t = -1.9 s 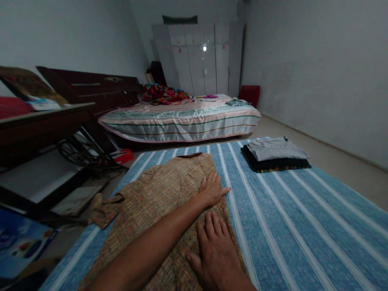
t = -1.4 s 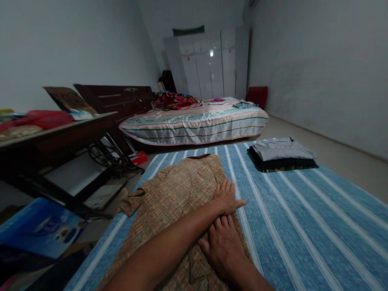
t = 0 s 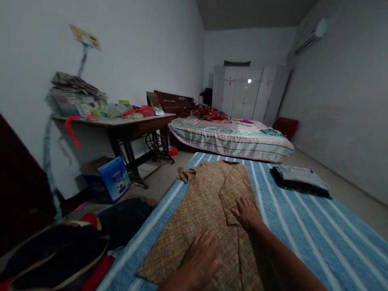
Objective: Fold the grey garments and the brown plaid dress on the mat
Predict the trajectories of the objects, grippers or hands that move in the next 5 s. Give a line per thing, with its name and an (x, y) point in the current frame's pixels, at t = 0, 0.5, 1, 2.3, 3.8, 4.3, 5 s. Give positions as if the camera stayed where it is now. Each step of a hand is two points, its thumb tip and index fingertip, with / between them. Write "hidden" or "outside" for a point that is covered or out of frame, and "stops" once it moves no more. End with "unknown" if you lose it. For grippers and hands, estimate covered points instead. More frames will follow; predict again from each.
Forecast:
left hand: (216, 265)/(221, 241) (215, 274)/(219, 249) (213, 272)/(218, 249) (212, 267)/(216, 247) (212, 269)/(217, 248) stops

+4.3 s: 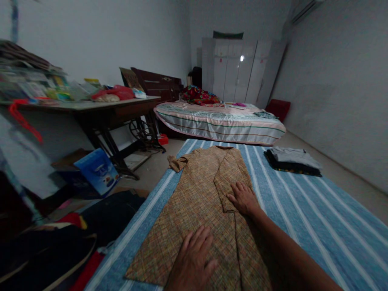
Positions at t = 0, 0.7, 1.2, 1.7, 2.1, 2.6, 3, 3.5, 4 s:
left hand: (208, 260)/(214, 238) (210, 260)/(215, 237) (210, 254)/(214, 235) (211, 255)/(214, 235) (211, 257)/(215, 236) (185, 257)/(188, 242) (189, 258)/(194, 241) (202, 262)/(202, 233) (204, 259)/(200, 232)
right hand: (228, 194)/(231, 185) (228, 194)/(231, 185) (217, 218)/(217, 208) (239, 214)/(237, 212) (236, 246)/(237, 253) (220, 250)/(218, 255) (218, 254)/(212, 248) stops

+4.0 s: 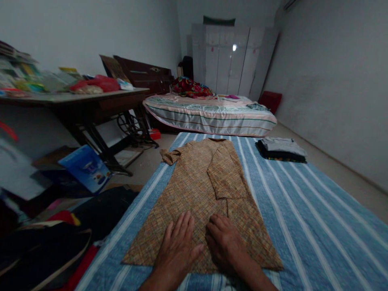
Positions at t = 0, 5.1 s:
brown plaid dress: (207, 183) (219, 187)
left hand: (198, 243)/(194, 219) (213, 252)/(222, 248)
right hand: (210, 235)/(205, 232) (222, 140)/(224, 145)

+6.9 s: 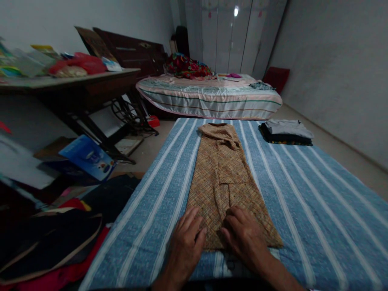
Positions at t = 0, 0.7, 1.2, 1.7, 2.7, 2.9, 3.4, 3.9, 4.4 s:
left hand: (201, 228)/(204, 217) (201, 238)/(203, 217) (199, 237)/(201, 218) (201, 238)/(201, 219) (200, 253)/(202, 228) (200, 254)/(201, 230) (202, 251)/(203, 229) (201, 253)/(204, 231) (197, 255)/(202, 240)
right hand: (226, 227)/(224, 226) (224, 226)/(218, 216) (221, 226)/(218, 218) (220, 226)/(217, 217) (224, 227)/(219, 218) (223, 227)/(218, 218) (225, 229)/(221, 218) (260, 218)/(255, 217) (244, 239)/(238, 234)

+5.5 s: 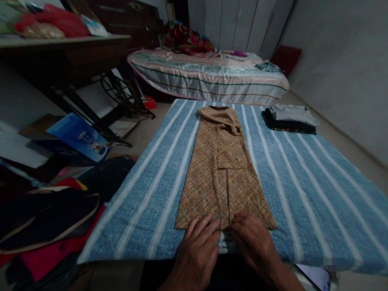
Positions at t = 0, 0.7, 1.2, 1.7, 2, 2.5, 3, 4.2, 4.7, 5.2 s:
brown plaid dress: (219, 158) (218, 159) (218, 158) (217, 159) (213, 155) (211, 147) (217, 143) (219, 144) (218, 141) (220, 144)
left hand: (213, 245)/(224, 237) (208, 245)/(219, 236) (210, 240)/(216, 234) unknown
right hand: (239, 233)/(229, 229) (233, 232)/(224, 231) (229, 229)/(222, 230) (224, 174)/(225, 182) (213, 149)/(215, 153) (216, 133)/(215, 136) (222, 117)/(224, 116) (235, 131)/(233, 131) (232, 118)/(232, 120) unknown

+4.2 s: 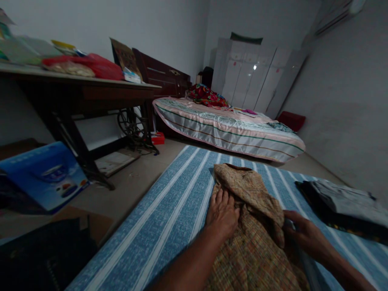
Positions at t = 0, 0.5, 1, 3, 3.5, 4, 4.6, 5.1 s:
left hand: (240, 208)/(233, 197) (239, 208)/(232, 197) (240, 207)/(233, 195) (243, 209)/(234, 196) (242, 210)/(233, 195) (240, 209)/(229, 192) (239, 210)/(228, 195) (237, 204)/(228, 191)
right hand: (283, 225)/(276, 219) (283, 205)/(281, 206) unknown

